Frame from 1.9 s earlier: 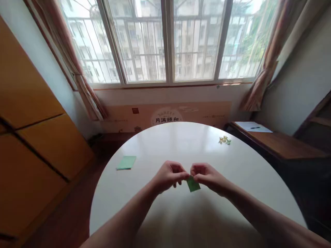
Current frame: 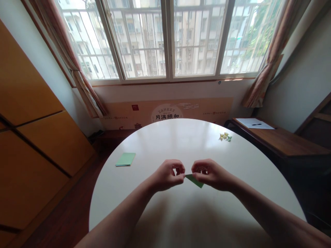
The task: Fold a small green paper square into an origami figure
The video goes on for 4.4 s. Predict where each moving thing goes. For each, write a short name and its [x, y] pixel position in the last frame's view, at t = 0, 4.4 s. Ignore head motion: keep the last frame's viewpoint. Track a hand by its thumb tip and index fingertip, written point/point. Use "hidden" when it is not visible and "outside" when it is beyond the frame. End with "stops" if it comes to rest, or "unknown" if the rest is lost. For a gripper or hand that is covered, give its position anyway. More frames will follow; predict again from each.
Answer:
small folded green origami paper: [194, 180] [185, 155]
left hand: [182, 178]/[183, 179] [181, 156]/[175, 162]

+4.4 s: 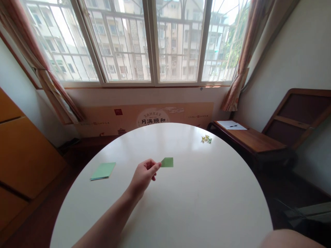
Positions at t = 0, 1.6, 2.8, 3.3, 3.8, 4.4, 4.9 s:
small folded green origami paper: [167, 163] [168, 165] [175, 166] [175, 166] [175, 165] [169, 172] [166, 175]

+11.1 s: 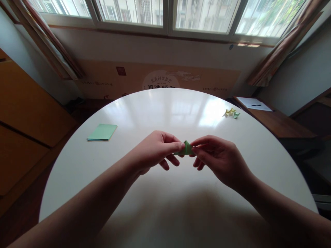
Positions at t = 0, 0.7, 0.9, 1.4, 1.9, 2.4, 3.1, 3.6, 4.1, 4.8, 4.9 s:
small folded green origami paper: [186, 149] [184, 153] [184, 153] [184, 154] [186, 156] [185, 157] [186, 158] [186, 158] [186, 157] [195, 143] [198, 139]
left hand: [188, 147]/[186, 153] [186, 145]/[186, 154] [186, 146]/[186, 154] [187, 148]/[188, 154] [189, 150]/[189, 156] [189, 150]/[190, 157] [189, 151]/[190, 157] [188, 150]/[187, 157] [189, 151]/[189, 157] [191, 137]/[191, 142] [193, 139]/[192, 146]
right hand: [193, 152]/[191, 149] [192, 157]/[191, 155] [193, 157]/[191, 156] [193, 159]/[190, 158] [191, 153]/[194, 156] [190, 156]/[194, 157] [189, 155]/[191, 158] [188, 156]/[190, 158] [188, 155]/[191, 158] [191, 151]/[190, 150] [196, 144]/[194, 146]

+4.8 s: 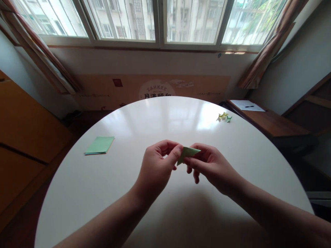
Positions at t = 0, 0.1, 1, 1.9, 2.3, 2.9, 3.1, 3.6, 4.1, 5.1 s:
small folded green origami paper: [187, 153] [190, 149] [194, 155] [192, 153] [193, 155] [195, 156] [197, 156] [196, 153] stops
left hand: [183, 147]/[184, 152] [186, 150]/[185, 155] [190, 153]/[189, 154] [189, 156]/[188, 165] [190, 157]/[187, 167] [190, 160]/[188, 168] [193, 161]/[190, 167] [196, 157]/[194, 163] [194, 153]/[187, 165] [189, 151]/[187, 159]
right hand: [184, 161]/[184, 160] [187, 154]/[187, 156] [192, 162]/[190, 165] [191, 159]/[190, 165] [190, 159]/[192, 168] [189, 161]/[193, 170] [190, 162]/[196, 171] [196, 154]/[197, 163] stops

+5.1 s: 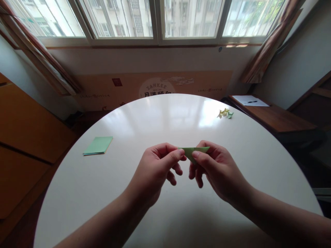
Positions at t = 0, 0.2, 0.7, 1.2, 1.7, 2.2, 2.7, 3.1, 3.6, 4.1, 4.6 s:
small folded green origami paper: [192, 153] [192, 153] [191, 156] [184, 163] [183, 157] [185, 152] [185, 152] [183, 149] [185, 155] [186, 164] [187, 163]
left hand: [185, 150]/[183, 159] [184, 150]/[182, 160] [184, 155]/[184, 155] [185, 167]/[180, 175] [185, 158]/[181, 166] [186, 153]/[185, 160] [186, 153]/[185, 160] [184, 150]/[182, 159] [185, 150]/[184, 154] [184, 157]/[184, 163] [185, 157]/[185, 163]
right hand: [191, 154]/[196, 164] [190, 153]/[196, 165] [188, 160]/[195, 167] [185, 165]/[191, 172] [184, 163]/[188, 166] [188, 153]/[193, 157] [190, 147]/[194, 155] [185, 151]/[188, 156] [187, 151]/[190, 157] [184, 159]/[186, 162] [193, 165]/[194, 167]

